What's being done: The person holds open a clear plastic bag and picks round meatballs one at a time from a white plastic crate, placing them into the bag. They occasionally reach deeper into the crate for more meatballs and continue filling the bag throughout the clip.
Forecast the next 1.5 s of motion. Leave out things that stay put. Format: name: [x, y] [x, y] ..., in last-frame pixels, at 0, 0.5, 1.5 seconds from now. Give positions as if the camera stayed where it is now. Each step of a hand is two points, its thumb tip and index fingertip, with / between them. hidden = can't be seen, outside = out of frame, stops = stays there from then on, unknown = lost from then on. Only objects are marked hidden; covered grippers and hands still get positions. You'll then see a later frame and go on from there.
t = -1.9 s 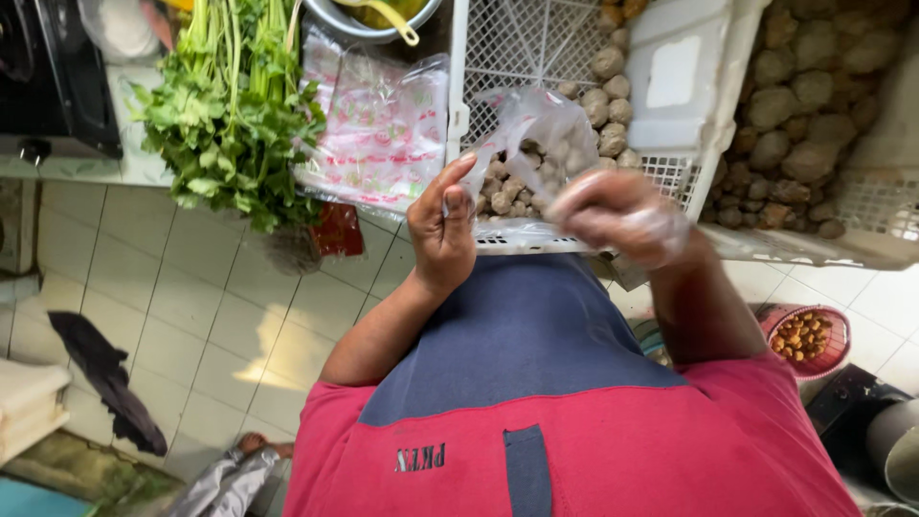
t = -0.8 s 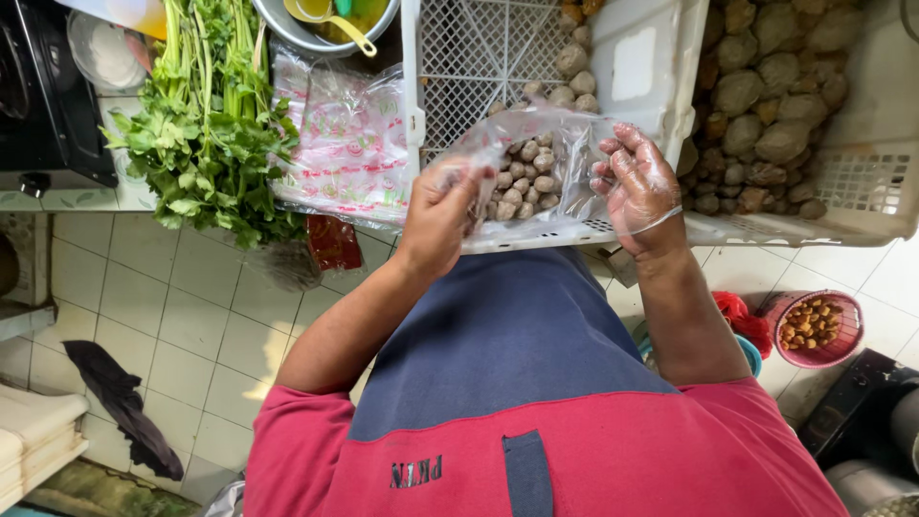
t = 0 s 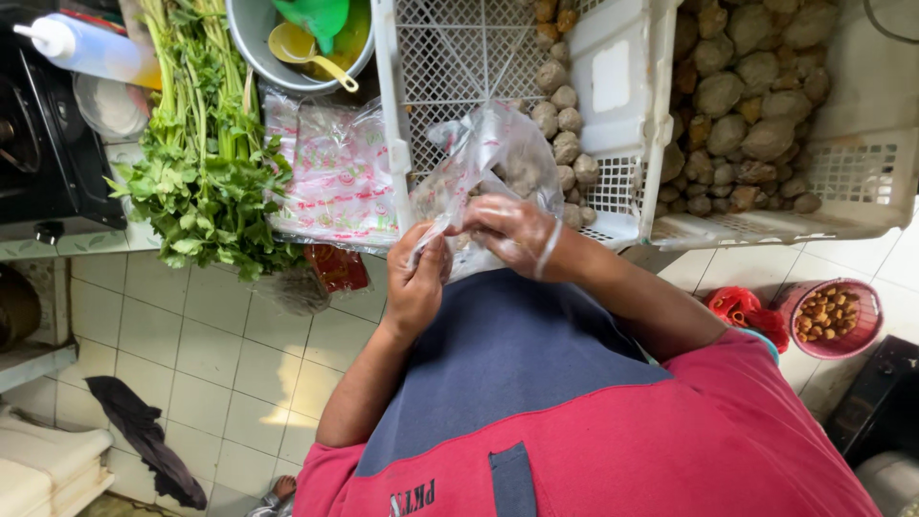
clear plastic bag of meatballs: [491, 184] [502, 202] [486, 201]
left hand: [437, 235]/[455, 233] [416, 235]/[439, 230] [384, 249]/[405, 244]
right hand: [483, 236]/[471, 225] [564, 224]/[556, 203] [585, 14]/[583, 10]

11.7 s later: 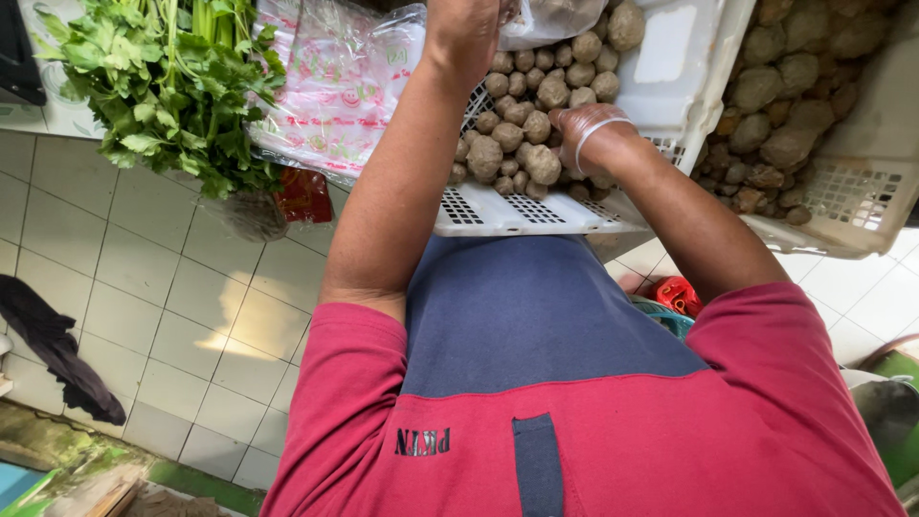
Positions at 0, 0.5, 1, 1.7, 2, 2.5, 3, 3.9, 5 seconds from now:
clear plastic bag of meatballs: hidden [555, 15] outside [478, 127] [477, 138] [481, 137] [484, 136] [504, 91] [496, 132]
right hand: [559, 152]/[562, 132] [549, 113]/[556, 74] [538, 173]/[533, 131] [523, 46]/outside outside [440, 0]/outside outside [486, 181]/[466, 145] unknown

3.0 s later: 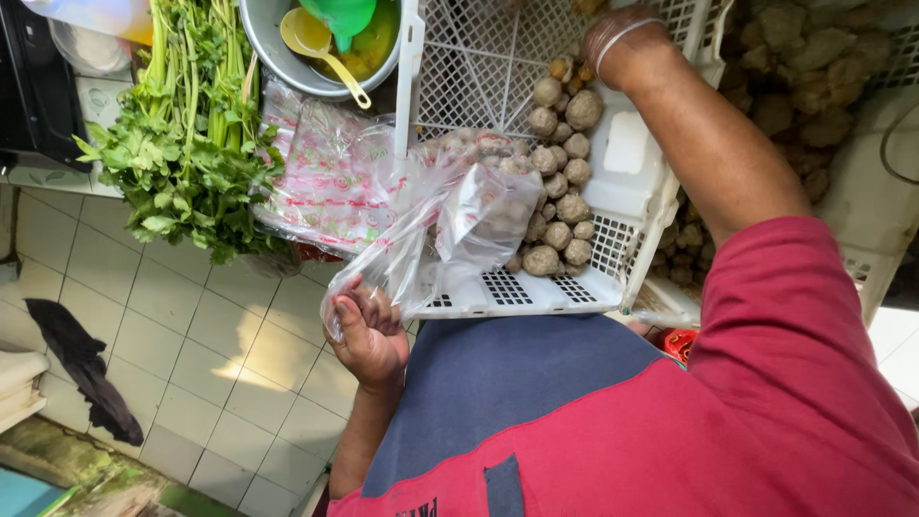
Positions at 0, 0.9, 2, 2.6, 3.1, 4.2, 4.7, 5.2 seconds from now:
clear plastic bag of meatballs: [459, 218] [466, 193] [466, 220] [466, 215] [463, 217] [468, 216] [463, 214] [471, 217]
handful of small round meatballs: hidden hidden hidden hidden hidden hidden [580, 48] [564, 124]
left hand: [336, 303]/[356, 279] [363, 272]/[387, 237] [350, 286]/[372, 260] [353, 287]/[373, 262] [356, 282]/[374, 257] [358, 278]/[374, 270] [361, 282]/[377, 248] [361, 278]/[377, 244]
right hand: [615, 56]/[610, 56] [450, 270]/[432, 238] unknown

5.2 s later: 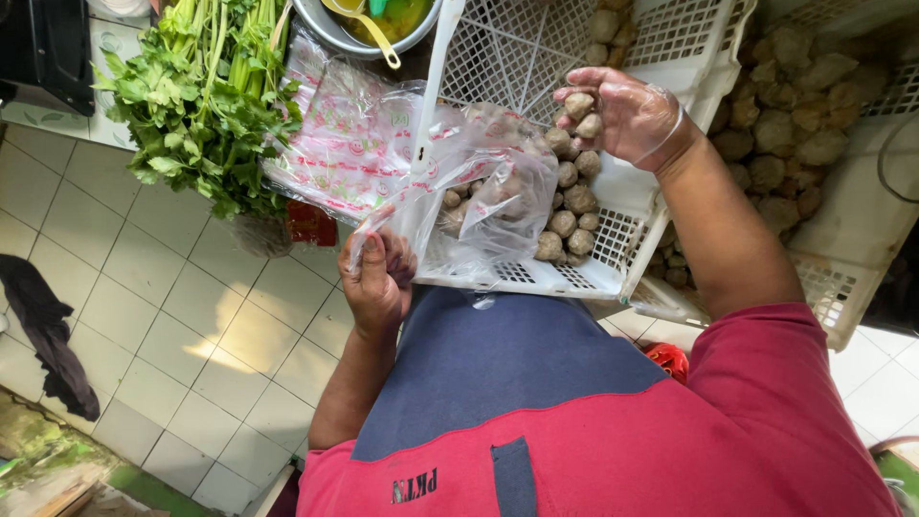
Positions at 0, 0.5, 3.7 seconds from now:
handful of small round meatballs: [582, 113] [601, 64] hidden
right hand: [607, 87]/[573, 76] [590, 64]/[587, 45] [563, 211]/[557, 205]

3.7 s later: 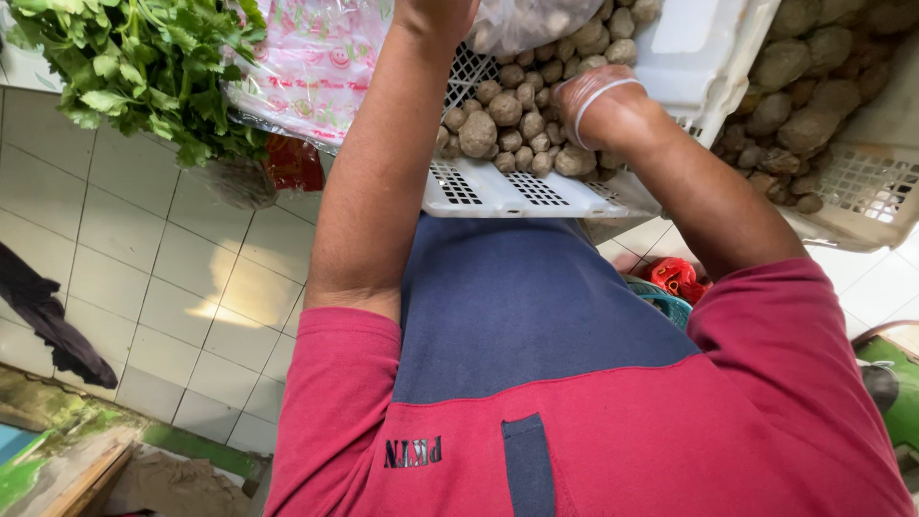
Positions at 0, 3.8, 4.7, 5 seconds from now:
right hand: [584, 121]/[575, 114] outside [513, 123]/[500, 104] [512, 123]/[497, 103]

